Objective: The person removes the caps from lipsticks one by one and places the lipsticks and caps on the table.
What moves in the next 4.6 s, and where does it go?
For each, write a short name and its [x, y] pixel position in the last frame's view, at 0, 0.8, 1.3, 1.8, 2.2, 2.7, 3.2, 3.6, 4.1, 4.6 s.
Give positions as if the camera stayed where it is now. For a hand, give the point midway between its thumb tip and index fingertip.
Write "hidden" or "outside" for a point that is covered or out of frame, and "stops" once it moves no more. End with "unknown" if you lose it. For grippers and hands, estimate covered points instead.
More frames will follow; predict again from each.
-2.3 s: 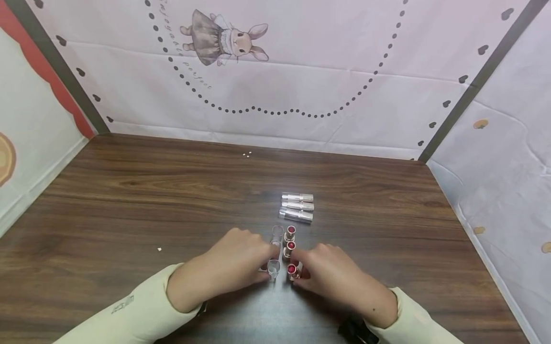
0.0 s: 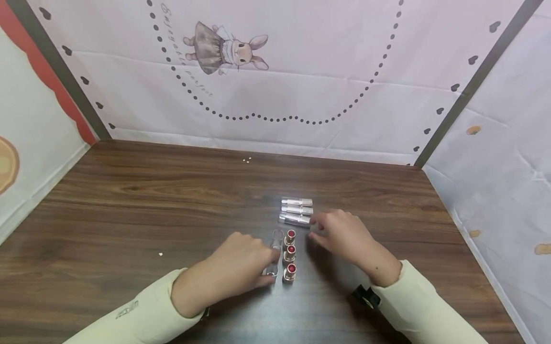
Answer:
red lipstick with metallic tube: [300, 222] [299, 220] [300, 222] [301, 215] [293, 226] [292, 233] stops
clear lipstick cap: [288, 219] [288, 218] [288, 220] [288, 211] [277, 223] [278, 231] [279, 234] stops
left hand: [260, 271] [260, 272] [263, 266] [271, 229] [269, 222] [274, 229] [275, 233] stops
right hand: [299, 231] [295, 224] [294, 226] [296, 221] [288, 233] [287, 238] [281, 235] stops

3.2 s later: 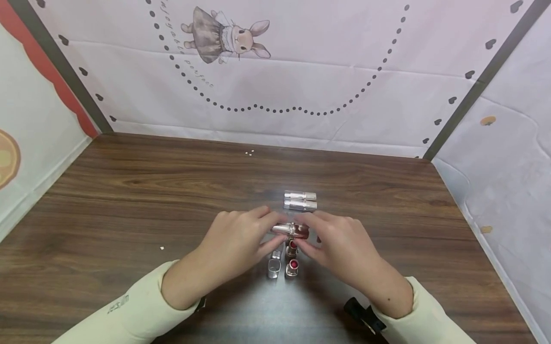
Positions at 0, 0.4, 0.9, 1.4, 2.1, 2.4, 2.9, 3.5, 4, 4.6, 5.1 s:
red lipstick with metallic tube: [294, 230] [293, 230] [295, 232] [295, 232] [299, 228] [303, 224] [301, 214] [301, 212] [296, 217] stops
clear lipstick cap: [280, 228] [280, 230] [280, 232] [281, 231] [276, 228] [275, 222] [272, 211] [270, 211] [274, 212] [279, 217] [279, 217]
left hand: [276, 227] [277, 228] [279, 231] [277, 231] [274, 228] [270, 222] [262, 212] [259, 216] [262, 219] [267, 222] [268, 223]
right hand: [283, 230] [282, 231] [282, 231] [283, 232] [290, 228] [293, 226] [293, 219] [291, 218] [286, 223] [285, 226] [284, 227]

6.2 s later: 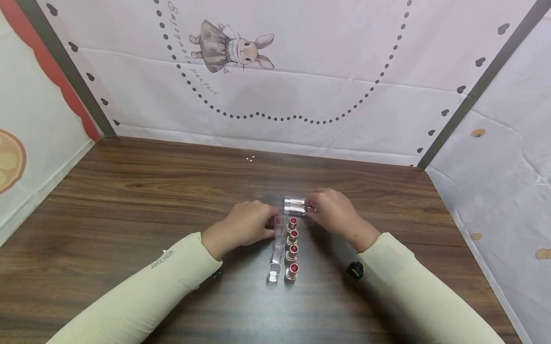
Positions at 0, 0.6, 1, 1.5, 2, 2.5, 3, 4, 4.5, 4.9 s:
red lipstick with metallic tube: [301, 209] [301, 210] [301, 211] [303, 209] [306, 207] [298, 224] [296, 235] [294, 236] stops
clear lipstick cap: [291, 208] [292, 208] [291, 209] [292, 206] [292, 203] [284, 221] [281, 234] [278, 236] stops
left hand: [267, 229] [267, 229] [267, 229] [267, 229] [258, 221] [270, 220] [279, 234] [277, 235] [278, 239] [277, 240]
right hand: [295, 210] [295, 213] [295, 213] [297, 212] [299, 212] [289, 227] [287, 237] [285, 240] [283, 244] [283, 246]

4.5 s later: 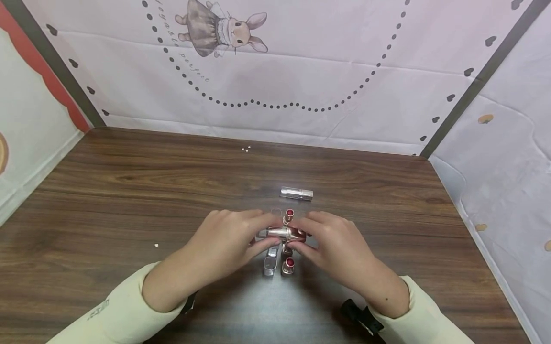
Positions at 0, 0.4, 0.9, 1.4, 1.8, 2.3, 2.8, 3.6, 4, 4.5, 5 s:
red lipstick with metallic tube: [288, 233] [288, 234] [290, 231] [292, 230] [296, 229] [299, 228] [301, 216] [301, 201] [296, 204] [293, 203] [291, 203]
clear lipstick cap: [273, 232] [273, 232] [272, 229] [266, 228] [266, 227] [267, 226] [265, 214] [267, 196] [272, 201] stops
left hand: [272, 232] [271, 233] [267, 229] [266, 228] [263, 227] [262, 225] [259, 215] [253, 200] [257, 204] [260, 208] [261, 208]
right hand: [278, 238] [278, 239] [281, 236] [282, 232] [285, 230] [286, 231] [289, 220] [288, 207] [284, 210] [281, 211] [280, 213]

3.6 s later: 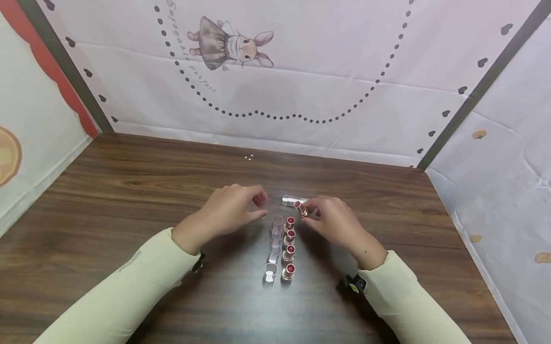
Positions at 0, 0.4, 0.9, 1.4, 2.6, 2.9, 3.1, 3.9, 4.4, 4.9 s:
red lipstick with clear cap: [295, 202] [295, 202] [295, 202] [295, 202] [297, 201] [298, 202] [298, 202] [302, 197] [304, 201] [297, 217]
left hand: [256, 208] [259, 211] [262, 215] [263, 215] [263, 217] [263, 216] [262, 217] [262, 217] [255, 211] [254, 210]
right hand: [289, 215] [286, 217] [283, 218] [282, 220] [296, 203] [295, 203] [295, 205] [298, 201] [302, 208] [296, 222]

